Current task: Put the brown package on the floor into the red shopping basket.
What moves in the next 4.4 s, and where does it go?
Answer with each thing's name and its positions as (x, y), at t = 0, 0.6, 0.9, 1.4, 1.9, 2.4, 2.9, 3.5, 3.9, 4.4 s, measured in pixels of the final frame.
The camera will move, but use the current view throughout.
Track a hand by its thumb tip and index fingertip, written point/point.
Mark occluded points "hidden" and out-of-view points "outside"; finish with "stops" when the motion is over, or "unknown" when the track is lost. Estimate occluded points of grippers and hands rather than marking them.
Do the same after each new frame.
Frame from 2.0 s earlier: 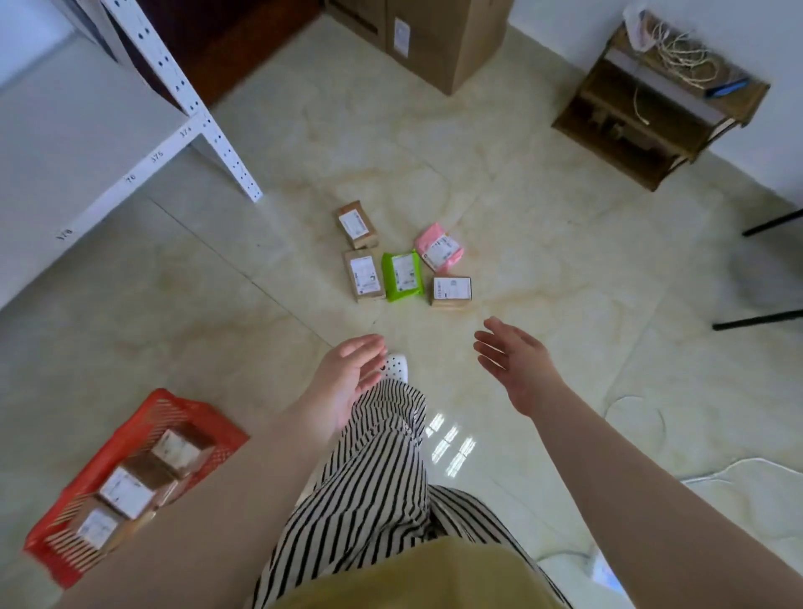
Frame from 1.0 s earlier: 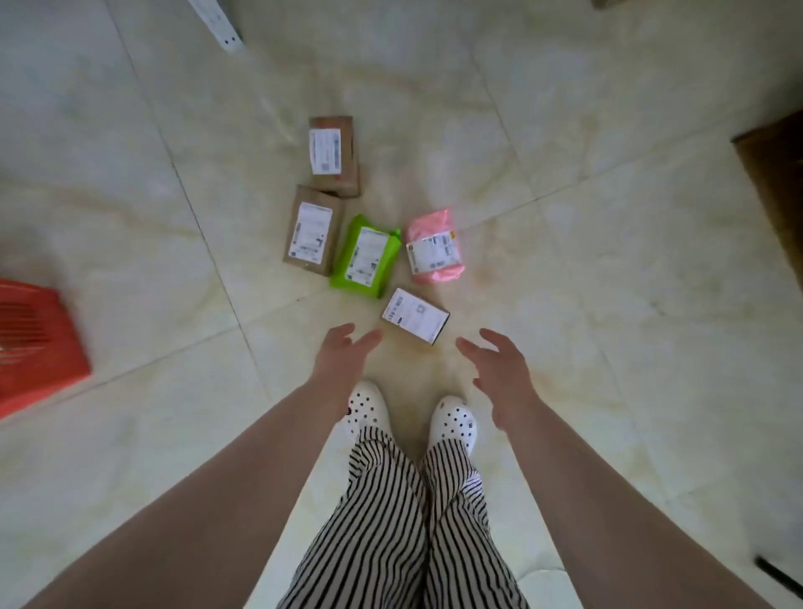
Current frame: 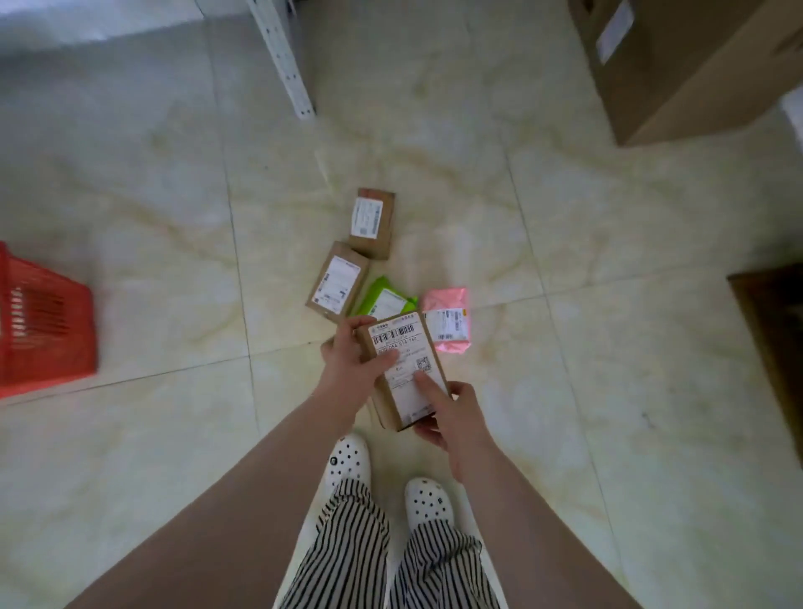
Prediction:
brown cardboard box with large white label: (403, 369) hidden hidden hidden outside outside outside outside stops

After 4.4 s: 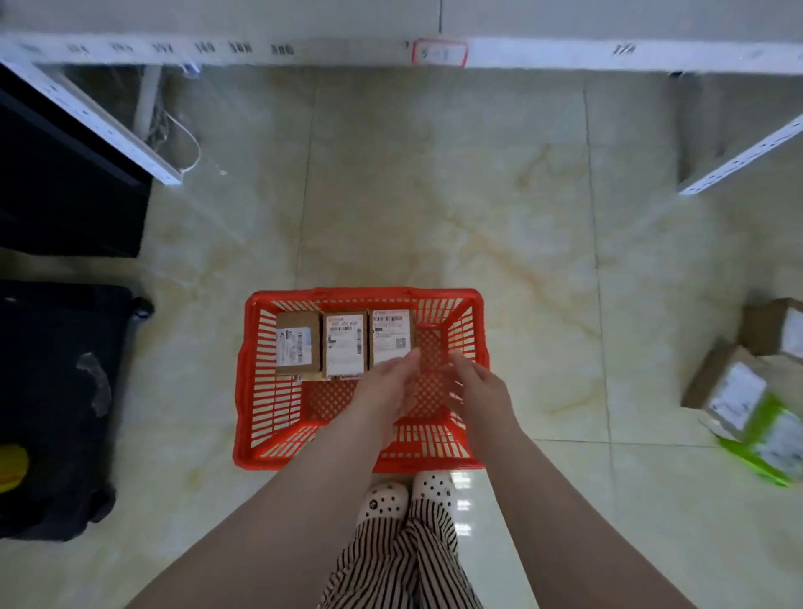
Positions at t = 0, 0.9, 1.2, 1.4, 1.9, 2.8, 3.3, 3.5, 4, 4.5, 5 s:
brown mailer bag package: (730, 390) (730, 390) (730, 390) (730, 390) (730, 390) outside outside hidden hidden hidden hidden
left hand: (419, 354)/(418, 367) outside outside outside outside outside unknown
right hand: (453, 355)/(441, 366) outside outside outside outside outside outside unknown

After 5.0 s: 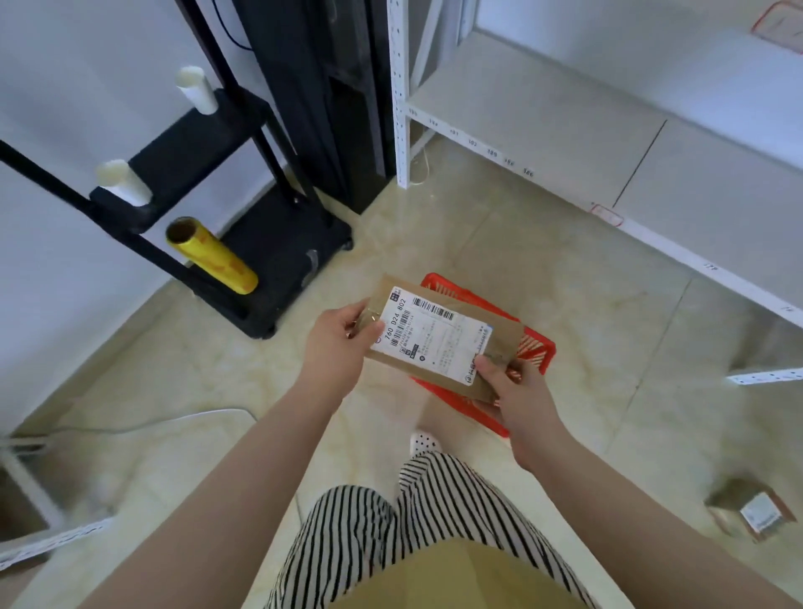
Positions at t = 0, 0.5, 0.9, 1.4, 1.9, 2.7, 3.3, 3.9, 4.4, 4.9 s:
brown mailer bag package: (439, 337) (438, 321) (436, 353) (432, 363) (430, 361) hidden hidden hidden hidden hidden
small brown cardboard box: (753, 510) (753, 510) (753, 510) (753, 510) (753, 510) (753, 510) (753, 510) (753, 510) (753, 511) (710, 506)
left hand: (380, 322)/(389, 299) (405, 289)/(400, 281) (414, 331)/(409, 319) (417, 352)/(411, 339) (422, 348)/(415, 346) (672, 405)/(674, 403) outside outside outside (781, 516)/(778, 496)
right hand: (475, 358)/(490, 353) (451, 319)/(464, 326) (446, 352)/(451, 360) (438, 364)/(443, 373) (436, 359)/(444, 368) (713, 474)/(695, 464) outside outside outside/(794, 558) (765, 527)/(754, 526)

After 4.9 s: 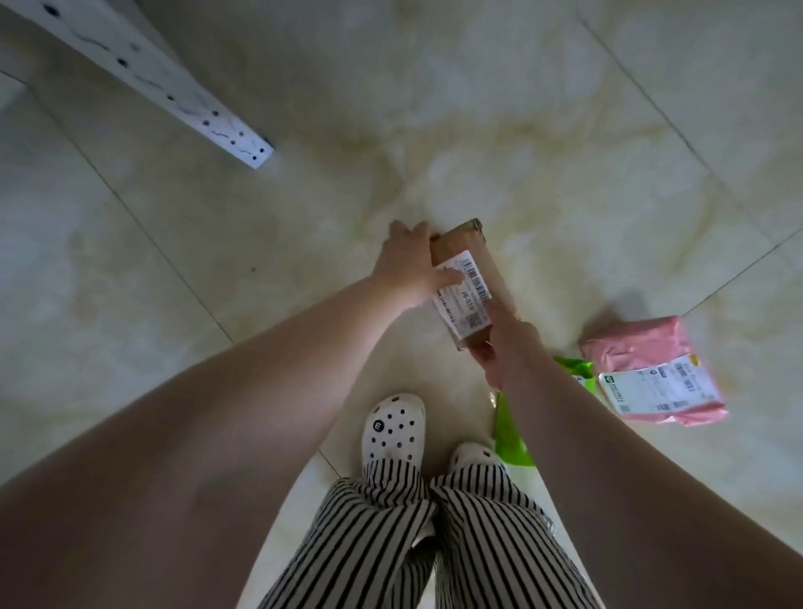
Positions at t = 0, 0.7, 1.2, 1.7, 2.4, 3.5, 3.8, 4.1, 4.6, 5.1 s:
small brown cardboard box: (467, 285) (177, 316) hidden outside outside outside outside outside outside outside

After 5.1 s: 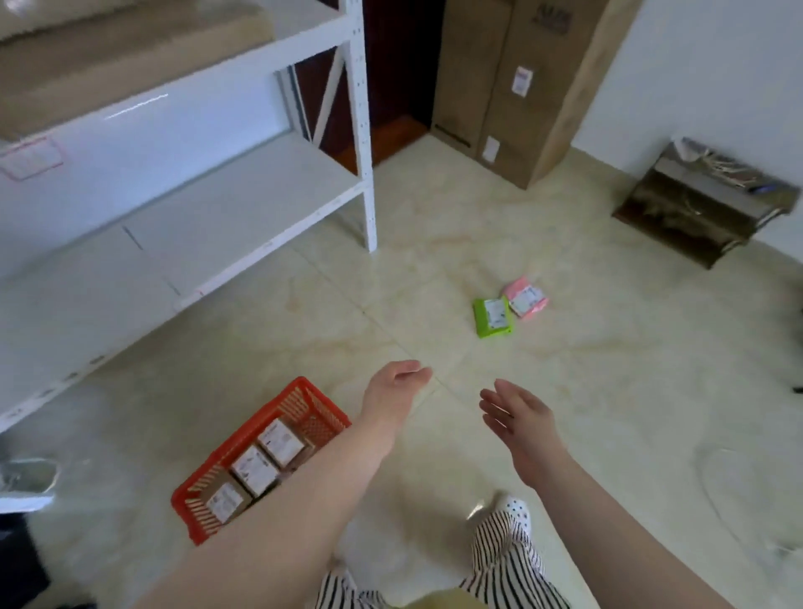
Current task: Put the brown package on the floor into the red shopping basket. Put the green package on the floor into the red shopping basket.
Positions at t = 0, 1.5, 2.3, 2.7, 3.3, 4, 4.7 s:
green mailer bag package: (492, 316) (492, 316) (493, 318) (486, 297) (529, 209) (540, 219) (327, 448)
left hand: (430, 371)/(423, 366) (549, 218)/(548, 226) (499, 317)/(502, 325) (487, 297)/(482, 309) (536, 212)/(528, 220) (562, 254)/(544, 243) (304, 525)/(295, 516)
right hand: (494, 384)/(491, 386) (585, 213)/(585, 217) (494, 301)/(494, 297) (491, 279)/(493, 278) (545, 188)/(540, 190) (577, 175)/(566, 178) (357, 404)/(344, 409)

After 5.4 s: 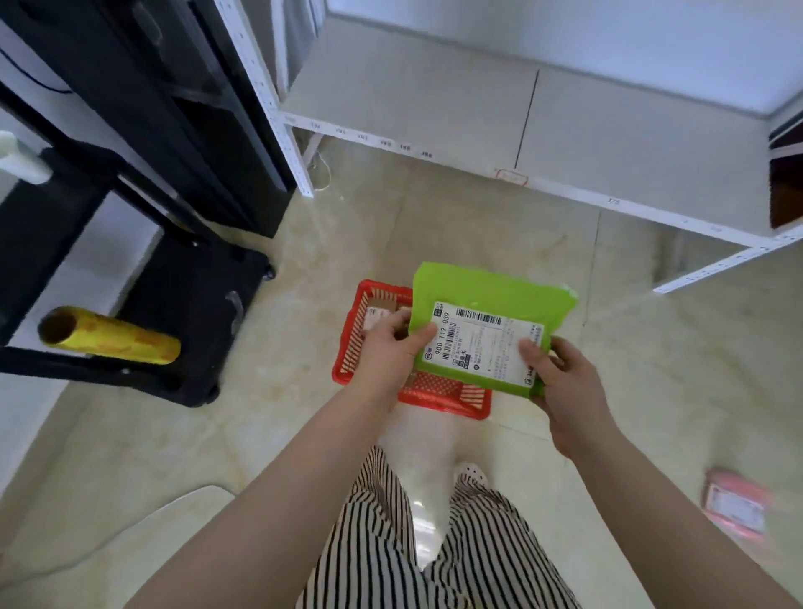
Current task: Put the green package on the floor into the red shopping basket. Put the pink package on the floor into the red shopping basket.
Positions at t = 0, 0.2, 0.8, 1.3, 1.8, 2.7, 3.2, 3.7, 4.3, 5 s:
green mailer bag package: (486, 330) (456, 348) (432, 376) (431, 380) (427, 380) (425, 380) (424, 380) (431, 386) stops
left hand: (433, 331)/(434, 318) (414, 344)/(411, 329) (415, 375)/(417, 332) (419, 383)/(423, 356) (418, 381)/(422, 355) (420, 382)/(421, 357) (418, 379)/(420, 356) (428, 366)/(427, 355) (490, 388)/(489, 386) outside
right hand: (521, 346)/(521, 337) (485, 363)/(486, 356) (447, 379)/(449, 380) (440, 385)/(441, 385) (434, 375)/(441, 378) (430, 379)/(437, 378) (430, 379)/(441, 380) (443, 376)/(456, 379) (541, 425)/(541, 419) outside

